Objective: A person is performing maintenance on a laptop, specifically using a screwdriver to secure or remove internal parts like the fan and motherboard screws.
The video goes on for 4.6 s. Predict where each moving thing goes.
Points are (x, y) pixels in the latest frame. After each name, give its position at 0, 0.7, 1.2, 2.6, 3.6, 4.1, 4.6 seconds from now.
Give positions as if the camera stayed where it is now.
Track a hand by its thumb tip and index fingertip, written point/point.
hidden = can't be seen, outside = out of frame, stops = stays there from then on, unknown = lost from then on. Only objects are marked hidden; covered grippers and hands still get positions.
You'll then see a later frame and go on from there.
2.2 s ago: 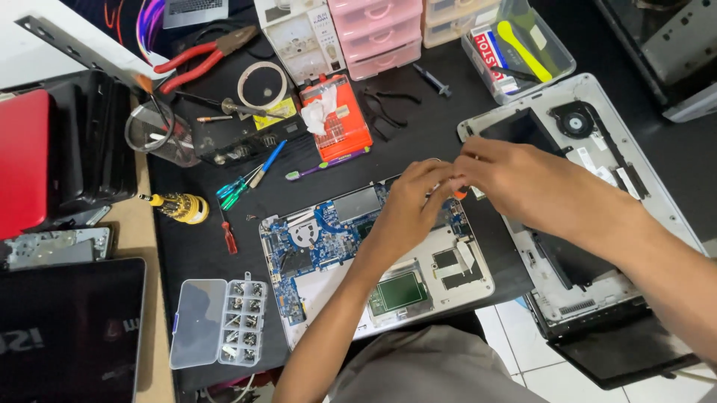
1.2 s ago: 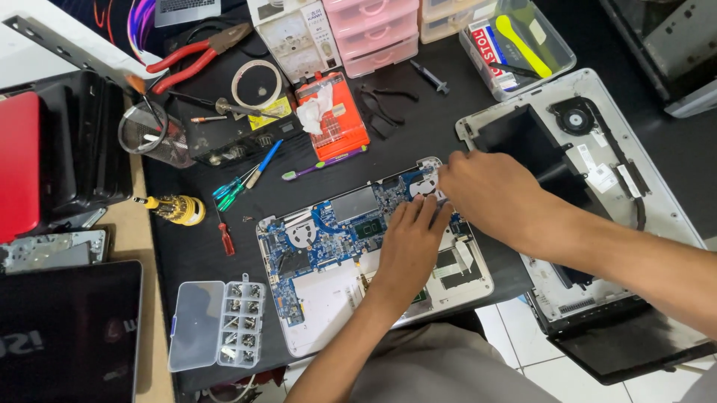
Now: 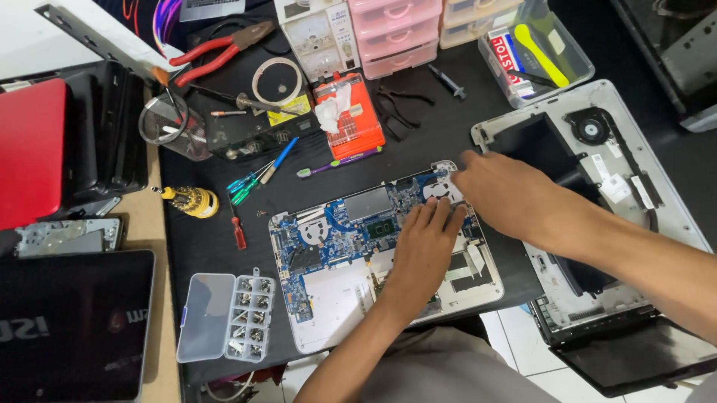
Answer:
orange and black screwdriver: hidden hidden (468, 198) (494, 231) (419, 254) (400, 263) (422, 257)
left hand: (450, 225)/(466, 209) (452, 225)/(464, 209) (449, 227)/(464, 209) (368, 274)/(364, 243) (376, 301)/(370, 285) (308, 315)/(278, 300) (304, 312)/(280, 297)
right hand: (473, 196)/(475, 189) (479, 198)/(474, 190) (483, 198)/(487, 202) (487, 235)/(491, 218) (417, 259)/(419, 242) (395, 267)/(399, 249) (419, 259)/(424, 245)

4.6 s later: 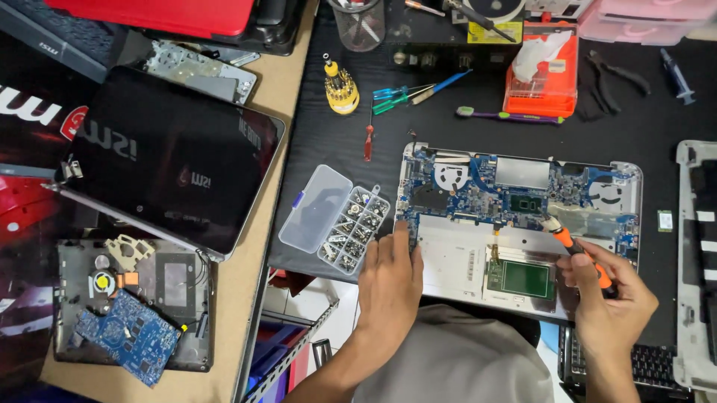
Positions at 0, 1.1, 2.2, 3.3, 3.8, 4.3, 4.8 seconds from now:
orange and black screwdriver: (578, 252) (507, 256) (372, 248) (400, 233) (390, 246) (394, 255) (407, 247)
left hand: (417, 249)/(403, 225) (371, 269)/(362, 254) (335, 263)/(325, 245) (363, 263)/(340, 228) (367, 258)/(359, 250) (366, 259)/(358, 245) (365, 259)/(354, 245)
right hand: (580, 253)/(582, 241) (502, 258)/(508, 247) (365, 254)/(364, 241) (402, 233)/(396, 227) (384, 247)/(380, 239) (395, 260)/(393, 248) (405, 249)/(403, 240)

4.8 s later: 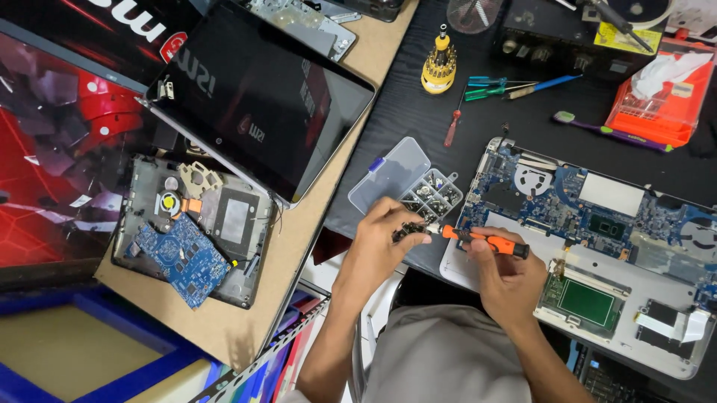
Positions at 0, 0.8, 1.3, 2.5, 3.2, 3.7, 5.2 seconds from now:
orange and black screwdriver: (477, 238) (488, 231) (496, 232) (597, 255) (589, 252) (585, 249) (520, 242)
left hand: (428, 240)/(422, 225) (414, 233)/(417, 229) (458, 254)/(449, 224) (550, 236)/(545, 226) (441, 230)/(448, 229) (426, 232)/(427, 226) (433, 226)/(444, 233)
right hand: (476, 240)/(474, 231) (493, 232)/(484, 227) (506, 232)/(491, 229) (620, 265)/(595, 250) (615, 264)/(594, 250) (613, 257)/(591, 268) (539, 248)/(522, 239)

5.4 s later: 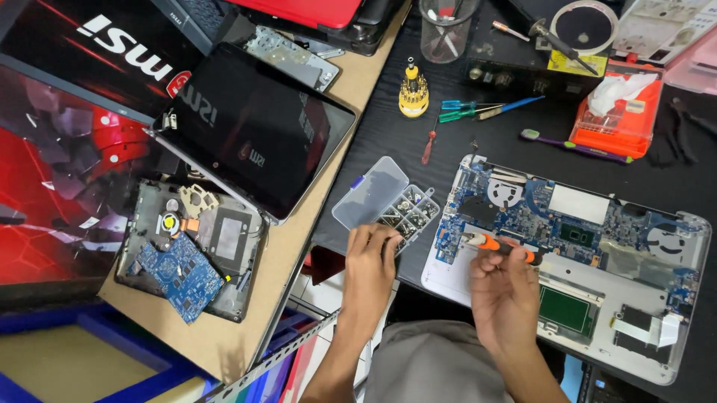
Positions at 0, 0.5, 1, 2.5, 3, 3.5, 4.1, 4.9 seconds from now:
orange and black screwdriver: (500, 246) (537, 256) (575, 282) (611, 248) (548, 195) (538, 191) (516, 200) hidden
left hand: (398, 238)/(399, 235) (471, 265)/(466, 243) (517, 272)/(512, 262) (500, 237)/(504, 227) (515, 250)/(504, 215) (514, 246)/(505, 213) (525, 256)/(510, 216) (531, 260)/(509, 216)
right hand: (520, 252)/(506, 244) (566, 261)/(542, 248) (603, 294)/(578, 276) (613, 251)/(606, 244) (539, 200)/(545, 192) (523, 197)/(525, 187) (527, 204)/(518, 195) (529, 208)/(523, 197)

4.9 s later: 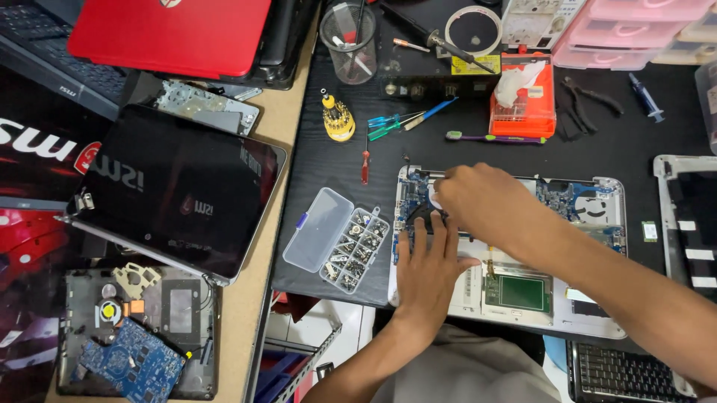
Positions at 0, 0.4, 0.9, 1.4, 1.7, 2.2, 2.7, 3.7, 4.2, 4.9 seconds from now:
right hand: (464, 210)/(457, 201) (457, 204)/(458, 207) (462, 207)/(467, 209) (477, 203)/(466, 213) (460, 202)/(457, 208) (451, 194)/(451, 202) (456, 199)/(458, 196) (456, 205)/(461, 217) (457, 206)/(465, 215) (446, 207)/(454, 212)

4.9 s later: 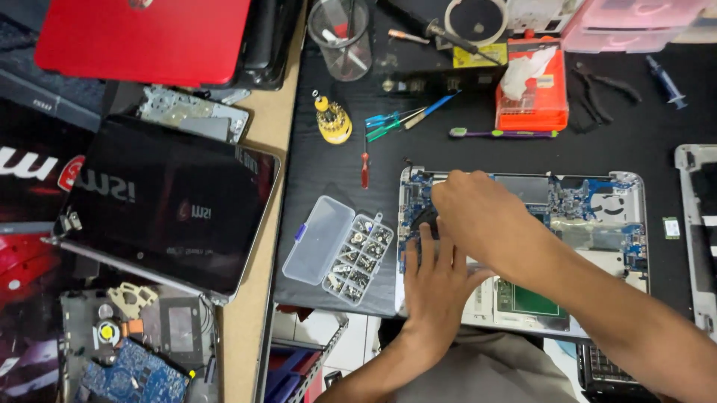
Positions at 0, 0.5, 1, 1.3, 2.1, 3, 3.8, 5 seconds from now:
orange and black screwdriver: hidden hidden (571, 252) (565, 261) (448, 301) (452, 297) (447, 296) (384, 275)
left hand: (499, 268)/(454, 229) (501, 271)/(455, 223) (493, 263)/(447, 216) (473, 265)/(445, 227) (342, 329)/(353, 304) (343, 318)/(344, 284) (345, 313)/(346, 283) (354, 319)/(356, 283)
right hand: (450, 215)/(459, 220) (452, 210)/(472, 213) (558, 267)/(552, 234) (558, 269)/(566, 242) (440, 304)/(442, 289) (446, 300)/(448, 285) (441, 300)/(445, 284) (382, 280)/(381, 269)

